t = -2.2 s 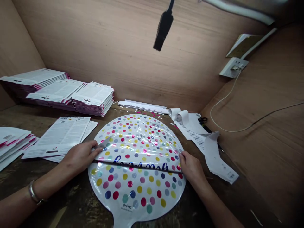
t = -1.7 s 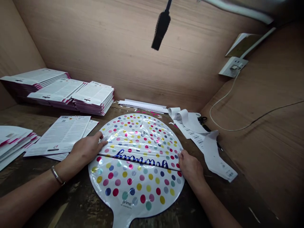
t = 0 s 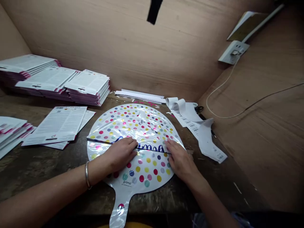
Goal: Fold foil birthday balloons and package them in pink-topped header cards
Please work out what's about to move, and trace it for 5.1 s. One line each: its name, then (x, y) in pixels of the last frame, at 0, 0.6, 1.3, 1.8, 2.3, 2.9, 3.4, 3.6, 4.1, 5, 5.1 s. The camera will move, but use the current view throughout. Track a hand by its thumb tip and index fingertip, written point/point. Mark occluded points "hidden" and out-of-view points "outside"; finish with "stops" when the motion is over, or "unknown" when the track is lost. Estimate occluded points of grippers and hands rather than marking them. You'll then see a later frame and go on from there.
polka-dot birthday foil balloon: (133, 132) (141, 146) (130, 164) (135, 132) (134, 137) (136, 137) (137, 137) (136, 139) (132, 141) (148, 107) (150, 107)
left hand: (137, 151)/(139, 146) (129, 158)/(135, 154) (110, 173)/(118, 163) (109, 141)/(107, 147) (110, 143)/(113, 141) (135, 147)/(135, 132) (137, 151)/(136, 134) (129, 141)/(127, 127) (109, 145)/(110, 128) (128, 114)/(129, 111) (125, 121)/(127, 119)
right hand: (170, 155)/(162, 143) (152, 199)/(142, 172) (157, 166)/(149, 154) (159, 142)/(159, 148) (157, 142)/(160, 148) (158, 139)/(161, 139) (153, 141)/(154, 133) (137, 145)/(135, 135) unknown

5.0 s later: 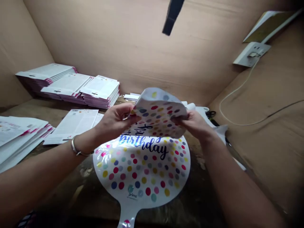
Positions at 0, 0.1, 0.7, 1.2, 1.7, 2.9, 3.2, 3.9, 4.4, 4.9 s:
polka-dot birthday foil balloon: (159, 114) (161, 114) (142, 162) (142, 154) (149, 157) (150, 156) (139, 168) (138, 151) (141, 150) (142, 145)
left hand: (139, 121)/(140, 118) (137, 128)/(138, 126) (116, 164)/(121, 167) (121, 152)/(121, 150) (139, 155)/(144, 142) (138, 165)/(145, 152) (126, 171)/(134, 172) (126, 155)/(124, 159) (129, 155)/(136, 152) (137, 155)/(140, 153)
right hand: (171, 121)/(170, 118) (175, 126)/(172, 125) (167, 173)/(162, 177) (164, 159)/(165, 165) (164, 159)/(164, 162) (149, 142)/(149, 146) (156, 170)/(147, 151) (152, 158)/(153, 159) (151, 156)/(145, 148) (152, 161)/(146, 144)

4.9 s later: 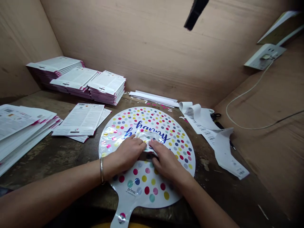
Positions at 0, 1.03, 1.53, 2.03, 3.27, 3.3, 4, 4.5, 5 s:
polka-dot birthday foil balloon: (146, 142) (140, 173) (165, 161) (184, 151) (172, 167) (169, 167) (157, 166) (179, 154) (176, 171)
white pink-topped card sleeve: (17, 120) (17, 120) outside (97, 136) (145, 162) (144, 162) (131, 152) (148, 158) (148, 160)
left hand: (142, 152)/(144, 150) (131, 142)/(129, 146) outside (91, 149)/(103, 136) (136, 189)/(151, 146) (138, 188)/(151, 146) (143, 183)/(149, 143) (142, 178)/(154, 143) (142, 182)/(155, 144)
right hand: (156, 158)/(150, 141) (151, 162)/(150, 154) unknown

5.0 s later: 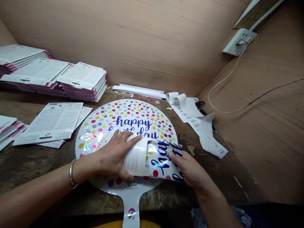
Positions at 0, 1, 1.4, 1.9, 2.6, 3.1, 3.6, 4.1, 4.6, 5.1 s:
white pink-topped card sleeve: (134, 155) (133, 150) (132, 150) (127, 147) (126, 146) (125, 146) (125, 146) (126, 145) (125, 143) (126, 148)
white adhesive backing strip: hidden hidden hidden hidden hidden hidden hidden hidden (129, 159) (196, 201)
left hand: (130, 178)/(142, 137) (124, 169)/(136, 156) (122, 164)/(129, 154) (120, 164)/(127, 155) stops
right hand: (162, 152)/(160, 148) (154, 164)/(148, 159) (141, 161)/(137, 162) (132, 159)/(128, 158) (132, 163)/(127, 166) (134, 163)/(129, 163) (131, 163)/(127, 165) (135, 160)/(133, 162) (128, 158)/(125, 162) (181, 184)/(183, 188)

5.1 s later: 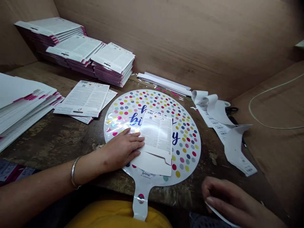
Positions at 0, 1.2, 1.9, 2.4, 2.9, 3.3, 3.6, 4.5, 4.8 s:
polka-dot birthday foil balloon: (137, 124) (137, 124) (137, 124) (137, 124) (137, 124) (137, 124) (137, 124) (159, 128) (159, 127)
white pink-topped card sleeve: (155, 141) (155, 134) (162, 140) (159, 136) (157, 135) (148, 137) (87, 87) (85, 95) (85, 95)
white adhesive backing strip: (220, 215) (219, 191) stops
left hand: (139, 152)/(146, 146) (144, 149)/(143, 143) (159, 157)/(148, 135) (161, 156)/(154, 140) (157, 155)/(150, 140) (139, 164)/(155, 147) (74, 110)/(94, 98) (146, 159)/(151, 151) (147, 149)/(150, 151)
right hand: (204, 192)/(204, 196) (162, 151)/(170, 151) (189, 151)/(186, 155) (175, 164)/(172, 148) (203, 188)/(195, 193) (158, 154)/(149, 147) (152, 158)/(147, 146) (167, 159)/(160, 158) (169, 155)/(166, 161)

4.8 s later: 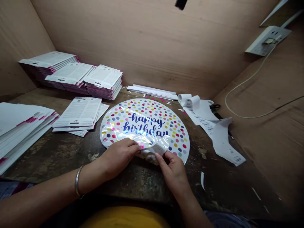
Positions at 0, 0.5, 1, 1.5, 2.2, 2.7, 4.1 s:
polka-dot birthday foil balloon: (145, 130) (149, 128) (149, 127) (149, 126) (148, 127) (145, 128) (152, 133)
left hand: (137, 151)/(141, 154) (138, 153)/(134, 153) (143, 142)/(140, 150) (144, 143)/(139, 149) (141, 138)/(137, 143) (140, 139)/(138, 145) (132, 168)/(134, 161)
right hand: (156, 153)/(156, 160) (160, 164)/(159, 155) (156, 159)/(150, 153) (145, 153)/(153, 142) (151, 169)/(153, 151) (160, 164)/(160, 171) (174, 131)/(166, 128)

